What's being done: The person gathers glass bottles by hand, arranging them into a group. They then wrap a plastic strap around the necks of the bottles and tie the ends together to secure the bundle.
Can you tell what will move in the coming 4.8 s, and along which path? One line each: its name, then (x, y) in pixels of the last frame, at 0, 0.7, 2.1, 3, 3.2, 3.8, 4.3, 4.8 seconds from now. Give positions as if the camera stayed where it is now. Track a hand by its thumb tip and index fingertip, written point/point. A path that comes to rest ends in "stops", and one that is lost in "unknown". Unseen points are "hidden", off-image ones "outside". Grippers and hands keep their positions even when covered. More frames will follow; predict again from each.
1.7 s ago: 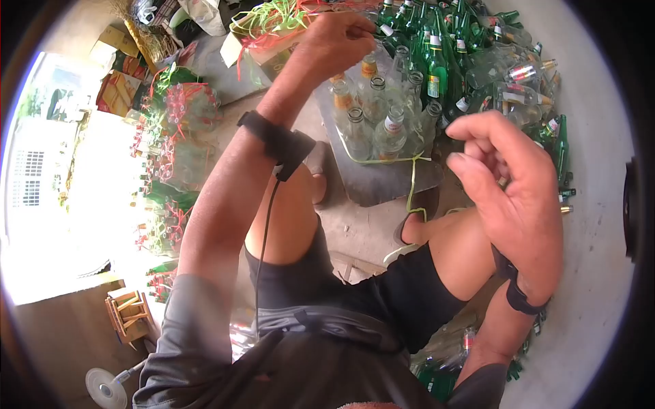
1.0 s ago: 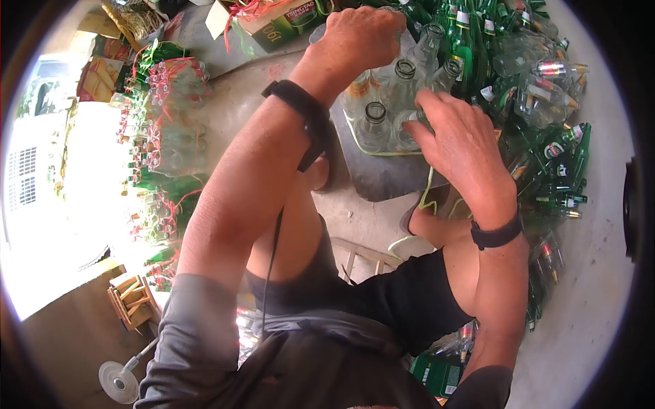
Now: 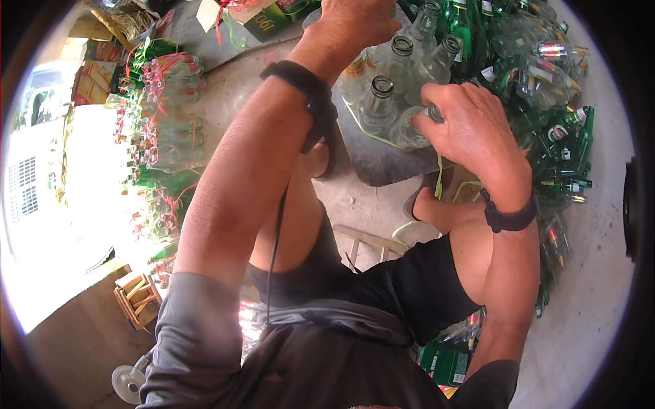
bunch of clear glass bottles: (394, 84) (394, 82) (390, 84) (390, 84) (393, 84) (385, 94) (378, 86) (390, 82)
right hand: (426, 117)/(438, 103) (409, 111)/(436, 106) (414, 76)/(425, 70) (408, 81)/(425, 69) (405, 78)/(421, 67) (405, 70)/(407, 69) (402, 77)/(406, 64) (475, 81)/(492, 86)

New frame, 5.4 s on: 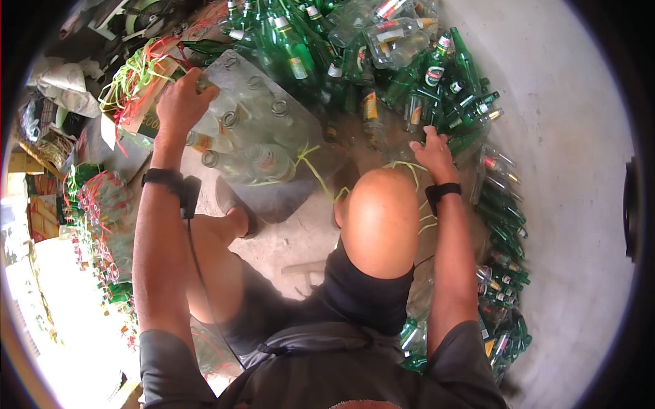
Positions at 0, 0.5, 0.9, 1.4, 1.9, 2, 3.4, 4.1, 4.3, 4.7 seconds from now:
clear unlabelled glass bottle: hidden (399, 147) (399, 153) (417, 79) (229, 56) (222, 67) (211, 89) (207, 94) stops
bunch of clear glass bottles: (248, 131) (258, 131) (245, 132) (242, 135) (234, 140) stops
left hand: (214, 90)/(203, 79) (212, 89)/(203, 81) (212, 88)/(200, 80) (218, 87)/(204, 82) (209, 74)/(205, 86) stops
right hand: (412, 142)/(426, 127) (407, 148)/(417, 141) (419, 149)/(426, 150) (503, 97)/(501, 94) outside (252, 3)/(264, 0) (199, 45)/(218, 48) (191, 53)/(212, 49) (189, 55)/(208, 53) (188, 55)/(207, 51)

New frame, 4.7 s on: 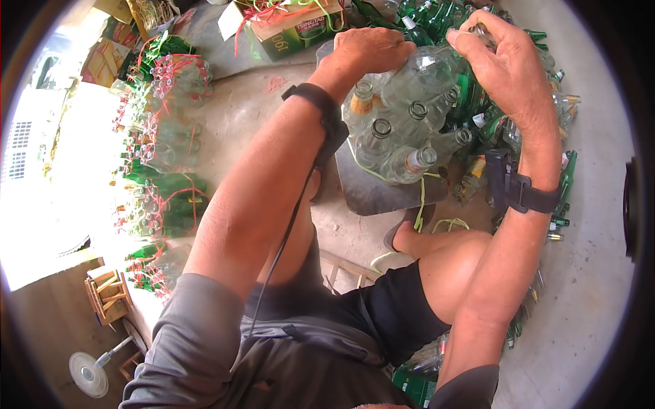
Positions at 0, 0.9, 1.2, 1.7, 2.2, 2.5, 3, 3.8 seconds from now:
clear unlabelled glass bottle: (423, 75) (420, 75) (406, 81) (387, 91) (385, 96) (384, 95) (384, 91) (391, 92)
left hand: (410, 49)/(396, 51) (407, 46)/(392, 62) (408, 50)/(397, 55) (409, 51)/(398, 59) (414, 47)/(405, 46) (415, 45)/(403, 44) (413, 46)/(402, 45) (403, 36)/(388, 28)
right hand: (454, 36)/(468, 49) (448, 25)/(470, 43) (430, 52)/(443, 55) (399, 80)/(403, 67) (393, 89)/(401, 77) (396, 81)/(410, 75) (394, 79)/(402, 72) (499, 168)/(490, 167)

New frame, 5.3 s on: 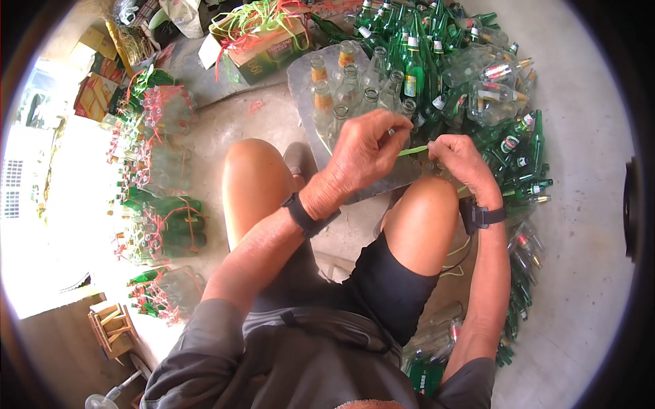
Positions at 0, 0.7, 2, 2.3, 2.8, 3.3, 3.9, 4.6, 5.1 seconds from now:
light green plastic strap: (413, 150) (403, 106) (416, 114) (424, 149) (454, 169) (454, 167) (443, 145) (441, 127) (403, 79)
left hand: (403, 136)/(405, 127) (421, 162)/(396, 117) (416, 162)/(429, 128) (423, 161)/(430, 151) (409, 163)/(410, 155) (399, 165)/(395, 157) (387, 155)/(387, 154) (384, 154)/(385, 159) (373, 146)/(386, 157)
right hand: (430, 144)/(434, 161) (400, 92)/(413, 100) (434, 143)/(436, 144) (440, 160)/(449, 164) (504, 199)/(511, 209) (495, 198)/(498, 205) (493, 199)/(485, 194) (485, 152)/(476, 152) (449, 88)/(440, 90)

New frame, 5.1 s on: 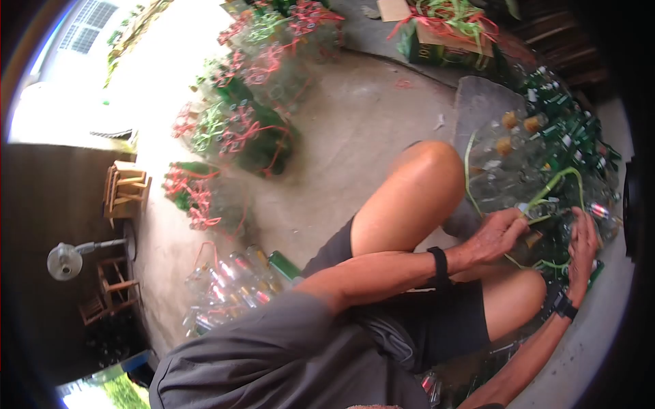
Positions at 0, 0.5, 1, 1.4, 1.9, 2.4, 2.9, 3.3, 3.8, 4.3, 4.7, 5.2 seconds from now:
light green plastic strap: (558, 178) (529, 125) (511, 109) (509, 114) (504, 131) (502, 146) (498, 160) (502, 168) (504, 172) stops
left hand: (522, 220)/(520, 232) (519, 204)/(520, 220) (512, 194)/(517, 212) (509, 191)/(514, 209) (510, 190)/(513, 206) (517, 193)/(516, 206) (521, 218)/(519, 199) (523, 223)/(524, 201) (521, 221)/(522, 202) stops
right hand: (581, 216)/(574, 209) (571, 134)/(570, 139) (545, 112)/(545, 112) (548, 115)/(550, 121) (556, 135)/(554, 144) (553, 155)/(548, 160) (556, 174)/(554, 179) (557, 196)/(558, 203) (556, 206)/(555, 199) (540, 221)/(549, 205) (540, 218)/(551, 218) (539, 216)/(547, 220)

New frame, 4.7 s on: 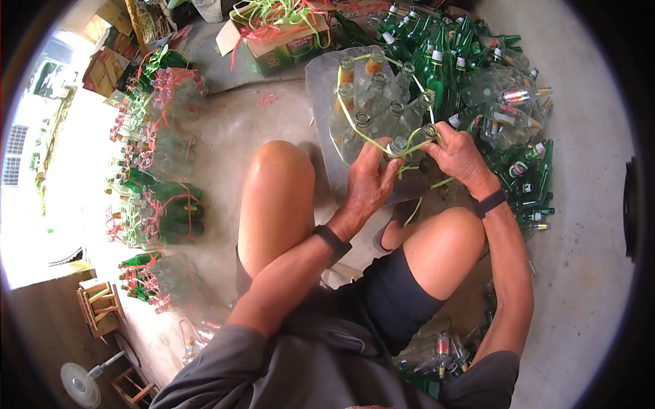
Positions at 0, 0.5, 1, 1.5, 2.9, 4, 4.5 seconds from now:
left hand: (397, 162)/(390, 143) (395, 160)/(388, 141) (395, 159)/(388, 141) (397, 156)/(390, 139) (420, 166)/(405, 132) (424, 151)/(412, 125) (427, 154)/(416, 131)
right hand: (424, 145)/(438, 138) (422, 144)/(435, 142) (420, 143)/(430, 146) (420, 142)/(430, 148) (422, 144)/(431, 150) (428, 164)/(433, 167) (425, 155)/(427, 155)

